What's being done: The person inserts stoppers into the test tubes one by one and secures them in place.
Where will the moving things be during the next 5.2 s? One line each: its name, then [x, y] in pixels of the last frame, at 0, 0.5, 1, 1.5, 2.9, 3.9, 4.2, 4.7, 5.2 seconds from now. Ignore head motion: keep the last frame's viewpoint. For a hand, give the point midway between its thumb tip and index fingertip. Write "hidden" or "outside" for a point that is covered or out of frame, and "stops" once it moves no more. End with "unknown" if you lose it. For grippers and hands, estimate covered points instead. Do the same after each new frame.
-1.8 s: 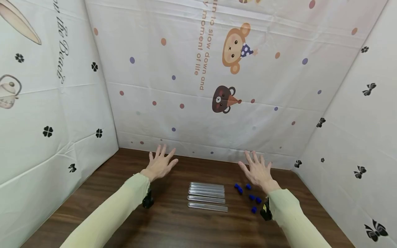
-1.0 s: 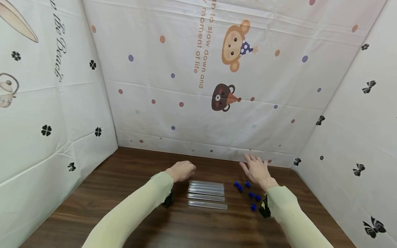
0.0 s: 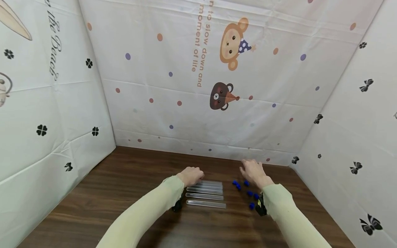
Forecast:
clear test tube: [205, 182] [206, 181] [205, 181] [203, 178] [186, 163] [186, 163] [186, 163] [187, 164] [190, 162]
blue stopper: [235, 183] [235, 183] [235, 183] [235, 183] hidden [235, 177] [234, 173] [233, 168] [231, 166]
left hand: [201, 185] [201, 185] [200, 184] [199, 180] [185, 164] [186, 165] [186, 166] [187, 165] [190, 163]
right hand: [243, 167] [243, 169] [243, 170] [243, 170] [235, 183] [235, 181] [234, 176] [235, 171] [233, 168]

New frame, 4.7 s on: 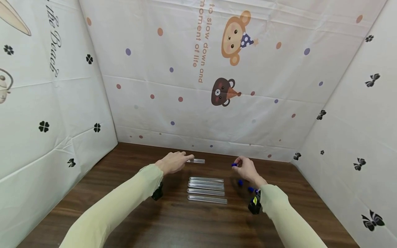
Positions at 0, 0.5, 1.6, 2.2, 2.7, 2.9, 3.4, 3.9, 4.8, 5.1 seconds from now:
clear test tube: [189, 161] [191, 159] [195, 160] [198, 160] stops
blue stopper: [234, 165] [232, 163] [220, 160] [216, 160] stops
left hand: [189, 162] [192, 160] [195, 162] [198, 163] stops
right hand: [236, 168] [234, 165] [223, 162] [219, 162] stops

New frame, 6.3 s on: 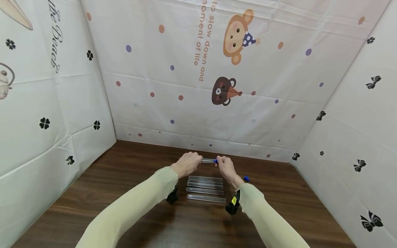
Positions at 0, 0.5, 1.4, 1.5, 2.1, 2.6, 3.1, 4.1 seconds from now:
clear test tube: [200, 161] [199, 160] [199, 161] [199, 160] [199, 160] [201, 160] [201, 161] [183, 154]
blue stopper: [216, 161] [216, 162] [216, 163] [216, 163] [217, 162] [217, 159] [217, 159] [191, 144]
left hand: [200, 164] [200, 164] [201, 164] [201, 164] [201, 163] [201, 164] [202, 164] [182, 159]
right hand: [218, 162] [219, 163] [219, 164] [219, 163] [220, 163] [220, 160] [221, 161] [230, 162]

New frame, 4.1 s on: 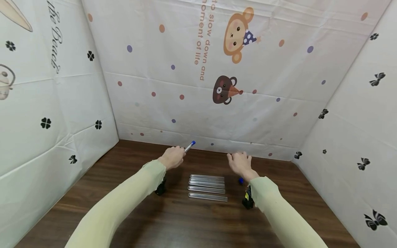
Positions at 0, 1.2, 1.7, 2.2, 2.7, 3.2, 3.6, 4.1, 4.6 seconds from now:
clear test tube: [184, 152] [153, 161] [151, 165] [152, 168] stops
blue stopper: [193, 143] [160, 150] [156, 155] [159, 157] stops
left hand: [183, 157] [157, 163] [154, 166] [154, 169] [153, 169] [157, 164] [182, 158] [204, 175] [206, 179]
right hand: [231, 160] [242, 177] [243, 177] [243, 179] stops

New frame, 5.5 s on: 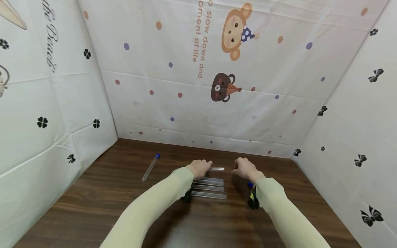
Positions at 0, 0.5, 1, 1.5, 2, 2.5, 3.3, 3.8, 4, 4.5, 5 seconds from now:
clear test tube: [208, 169] [203, 164] [201, 163] [202, 163] stops
blue stopper: hidden [231, 160] [228, 158] [225, 161] [221, 162] stops
left hand: [209, 170] [203, 166] [201, 166] [203, 167] [205, 167] [204, 167] [202, 165] [202, 164] [204, 164] stops
right hand: [236, 173] [232, 163] [230, 159] [227, 162] [224, 162] stops

